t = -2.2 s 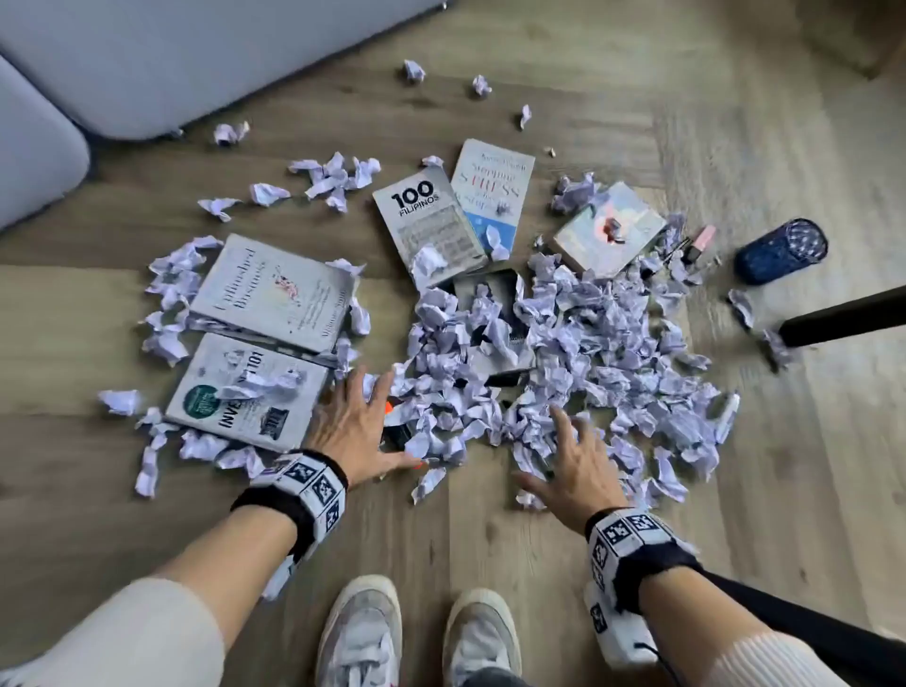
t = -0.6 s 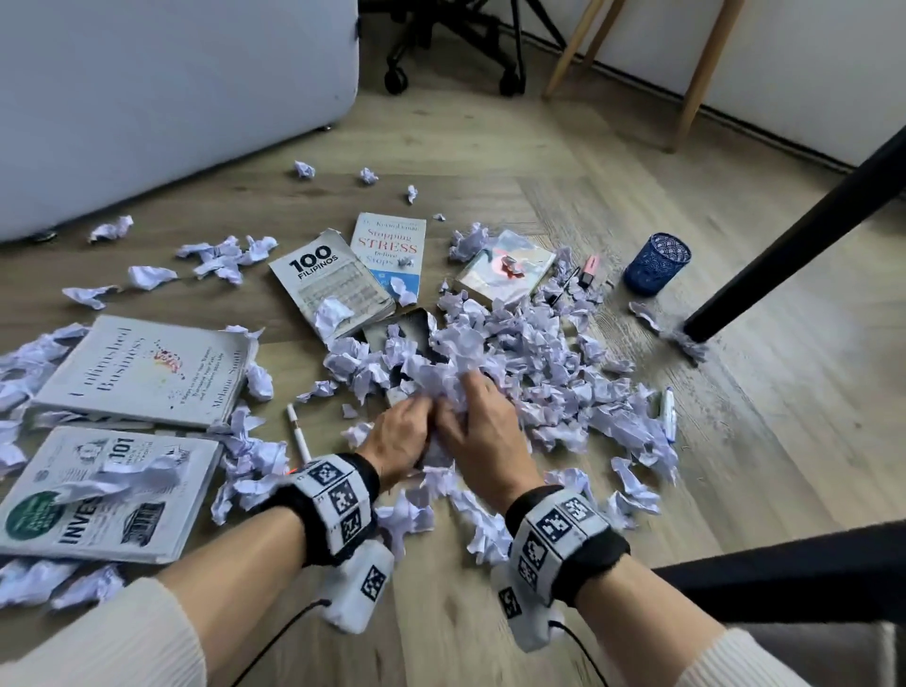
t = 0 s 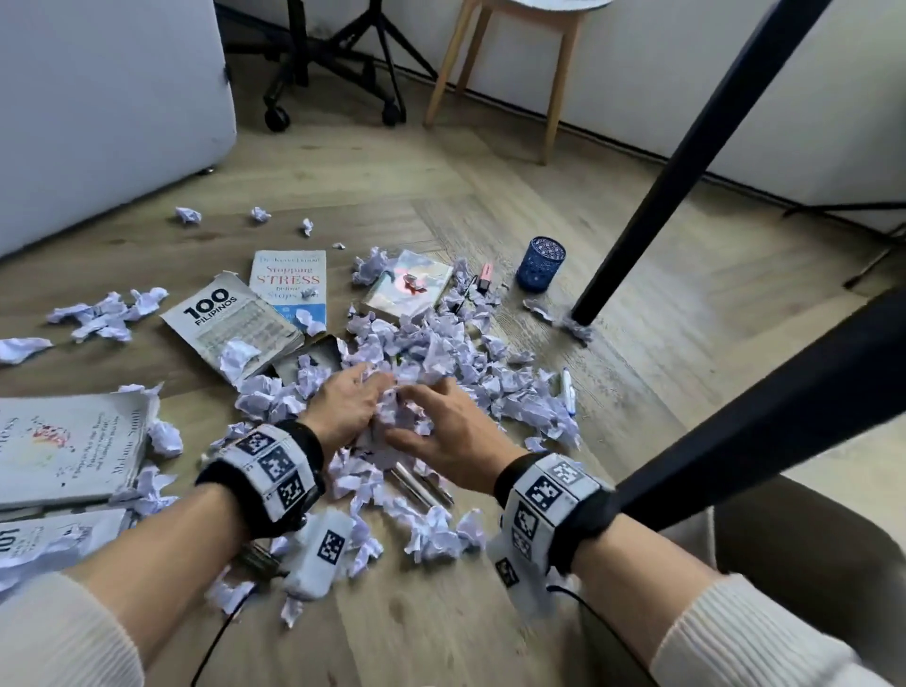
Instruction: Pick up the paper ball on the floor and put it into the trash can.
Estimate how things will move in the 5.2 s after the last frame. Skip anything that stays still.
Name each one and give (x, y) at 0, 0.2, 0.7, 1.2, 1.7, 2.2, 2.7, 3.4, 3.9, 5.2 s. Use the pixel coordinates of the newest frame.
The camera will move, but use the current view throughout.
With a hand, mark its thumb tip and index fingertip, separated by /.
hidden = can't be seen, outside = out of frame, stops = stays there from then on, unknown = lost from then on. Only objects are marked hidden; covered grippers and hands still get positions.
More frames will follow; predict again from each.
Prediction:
beige plastic trash can: (786, 581) (786, 581) (786, 581) (786, 581) (780, 615) outside (361, 456) (236, 285) (232, 303) (91, 339)
bunch of crumpled paper balls: (389, 408) (478, 408) (750, 496) (749, 572) (183, 331) stops
bunch of crumpled paper balls: hidden hidden hidden hidden hidden hidden hidden (384, 510) (384, 510) (328, 508)
left hand: (402, 360)/(396, 376) (496, 365)/(490, 385) outside/(813, 489) outside/(855, 552) (789, 579)/(749, 567) (633, 640)/(601, 663) (239, 438)/(225, 486) (107, 245)/(84, 286) (88, 296)/(57, 344) outside
right hand: (385, 433)/(388, 393) (475, 427)/(490, 391) (811, 558)/(790, 550) outside/(898, 593) outside/(900, 587) (883, 651)/(860, 635) (582, 612)/(564, 559) (384, 452)/(389, 375) (403, 435)/(395, 402) (326, 569)/(315, 531)

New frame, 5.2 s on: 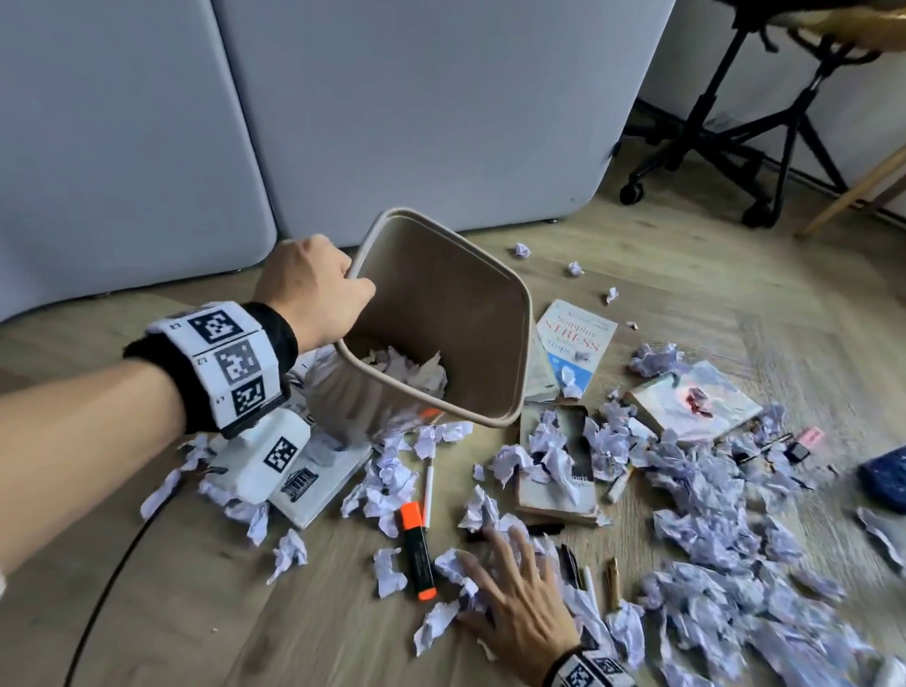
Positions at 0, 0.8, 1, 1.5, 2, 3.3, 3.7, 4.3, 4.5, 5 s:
beige plastic trash can: (425, 326) (424, 359) (303, 317) outside outside stops
bunch of crumpled paper balls: (481, 559) (437, 332) (362, 339) hidden hidden hidden hidden hidden hidden hidden
bunch of crumpled paper balls: hidden hidden hidden (216, 491) (216, 491) (184, 485) (204, 520) (256, 617) (206, 537) outside
bunch of crumpled paper balls: (382, 489) (382, 489) (382, 489) (378, 485) (368, 487) (347, 474) (355, 511) (362, 535) (336, 530) (86, 428)
left hand: (360, 288)/(321, 300) (363, 295)/(325, 313) (203, 267)/(146, 281) outside outside (231, 439)/(198, 436) (227, 464)/(204, 488) (250, 590)/(249, 589) (216, 510)/(204, 510) outside
right hand: (457, 627)/(466, 578) (413, 373)/(438, 283) (362, 336)/(367, 311) (349, 546)/(380, 468) (363, 535)/(370, 512) (334, 474)/(342, 465) (335, 522)/(351, 506) (353, 570)/(343, 557) (333, 527)/(327, 514) (88, 450)/(65, 438)

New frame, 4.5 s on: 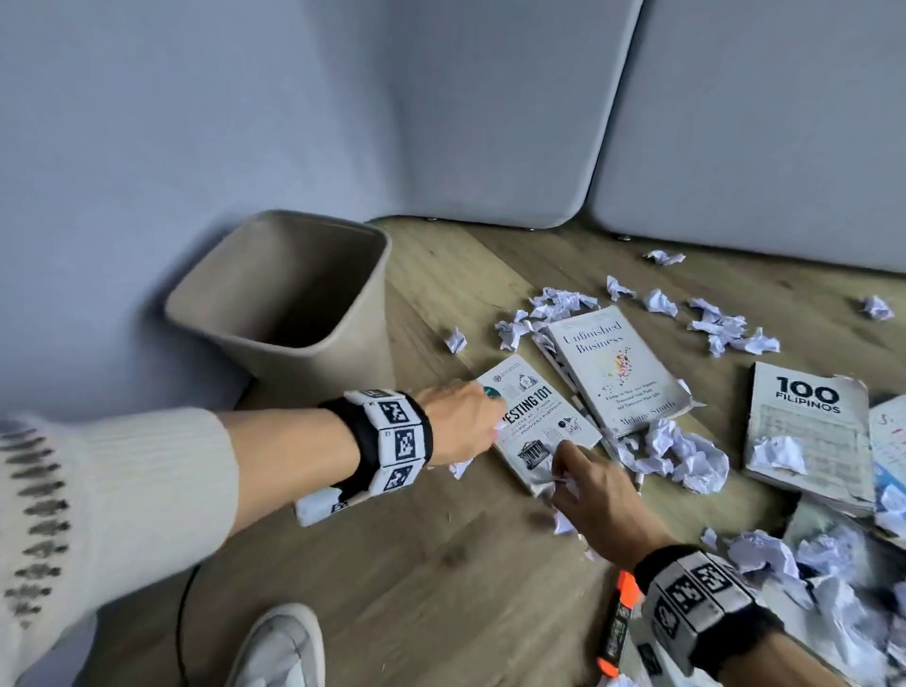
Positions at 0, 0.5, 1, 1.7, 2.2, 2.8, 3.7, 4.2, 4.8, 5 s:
bunch of crumpled paper balls: (474, 442) (277, 271) (275, 304) hidden hidden hidden hidden hidden hidden hidden
bunch of crumpled paper balls: (562, 499) (454, 318) (277, 192) hidden hidden hidden hidden hidden hidden hidden
bunch of crumpled paper balls: hidden hidden hidden (540, 484) (575, 520) (649, 651) outside outside outside outside
left hand: (489, 425)/(478, 420) (313, 223)/(275, 246) (267, 190)/(261, 211) (585, 380)/(569, 379) (576, 552)/(604, 489) outside/(645, 632) outside outside outside outside
right hand: (561, 494)/(561, 480) (452, 339)/(449, 324) (289, 225)/(299, 206) (664, 497)/(654, 497) outside/(628, 670) (754, 677)/outside outside outside outside outside

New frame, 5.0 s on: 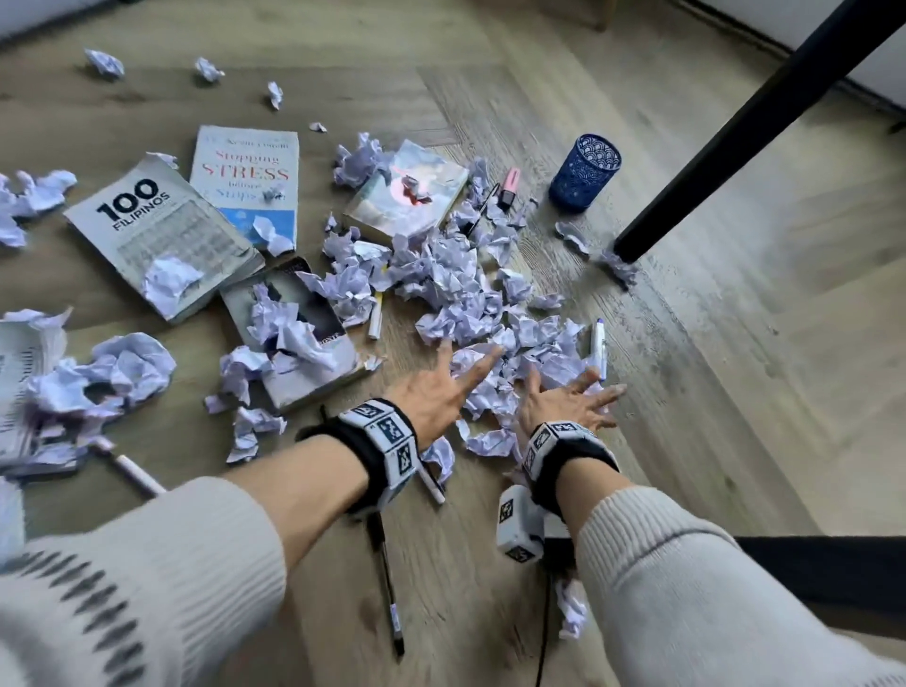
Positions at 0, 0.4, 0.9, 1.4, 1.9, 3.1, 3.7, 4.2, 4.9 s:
bunch of crumpled paper balls: (453, 385) (439, 383) (347, 356) hidden hidden hidden hidden hidden hidden
bunch of crumpled paper balls: (552, 380) (497, 353) (445, 348) hidden hidden hidden hidden hidden hidden
bunch of crumpled paper balls: hidden hidden hidden hidden hidden (421, 450) (426, 461) (405, 437) (326, 359)
bunch of crumpled paper balls: hidden hidden hidden hidden hidden (534, 455) (534, 455) (529, 449) (492, 396)
left hand: (442, 386)/(503, 346) (433, 396)/(450, 389) (364, 370)/(346, 346) unknown
right hand: (531, 362)/(594, 369) (459, 356)/(485, 329) (448, 363)/(454, 360) outside unknown

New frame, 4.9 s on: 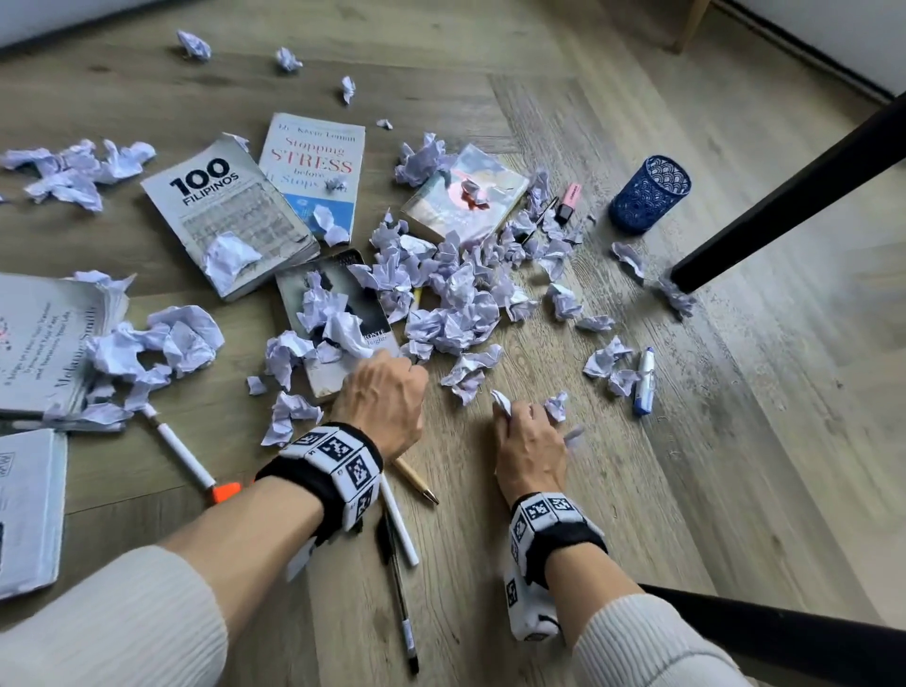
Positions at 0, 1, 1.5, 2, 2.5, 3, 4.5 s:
bunch of crumpled paper balls: (371, 354) (272, 360) outside hidden hidden hidden hidden
bunch of crumpled paper balls: (532, 414) (440, 321) outside hidden hidden hidden hidden
bunch of crumpled paper balls: (159, 347) (159, 347) (159, 347) (159, 347) (159, 347) (159, 347) (193, 353)
left hand: (396, 399)/(404, 411) (311, 354)/(286, 350) outside unknown
right hand: (498, 409)/(510, 424) (420, 347)/(423, 323) outside unknown

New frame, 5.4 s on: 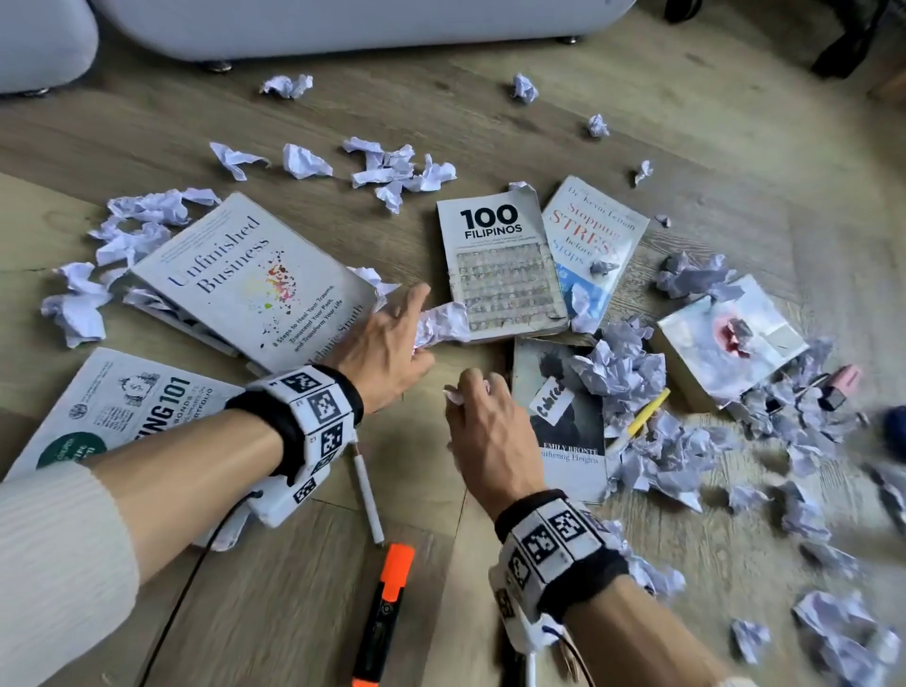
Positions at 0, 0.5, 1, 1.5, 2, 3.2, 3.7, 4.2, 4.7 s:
bunch of crumpled paper balls: (428, 329) (460, 348) (450, 381) hidden hidden hidden hidden hidden hidden
bunch of crumpled paper balls: (467, 397) (623, 357) (646, 349) outside hidden hidden hidden hidden hidden
crumpled paper ball: hidden hidden hidden hidden hidden (448, 416) (481, 403) (576, 419) (625, 485)
crumpled paper ball: hidden hidden (626, 603) (626, 603) (626, 603) (626, 603) (638, 588) (754, 638) (765, 621)
left hand: (425, 350)/(424, 288) (435, 378)/(445, 345) (452, 391)/(435, 366) outside unknown
right hand: (454, 399)/(463, 399) (584, 342)/(613, 338) (626, 341)/(623, 365) outside unknown

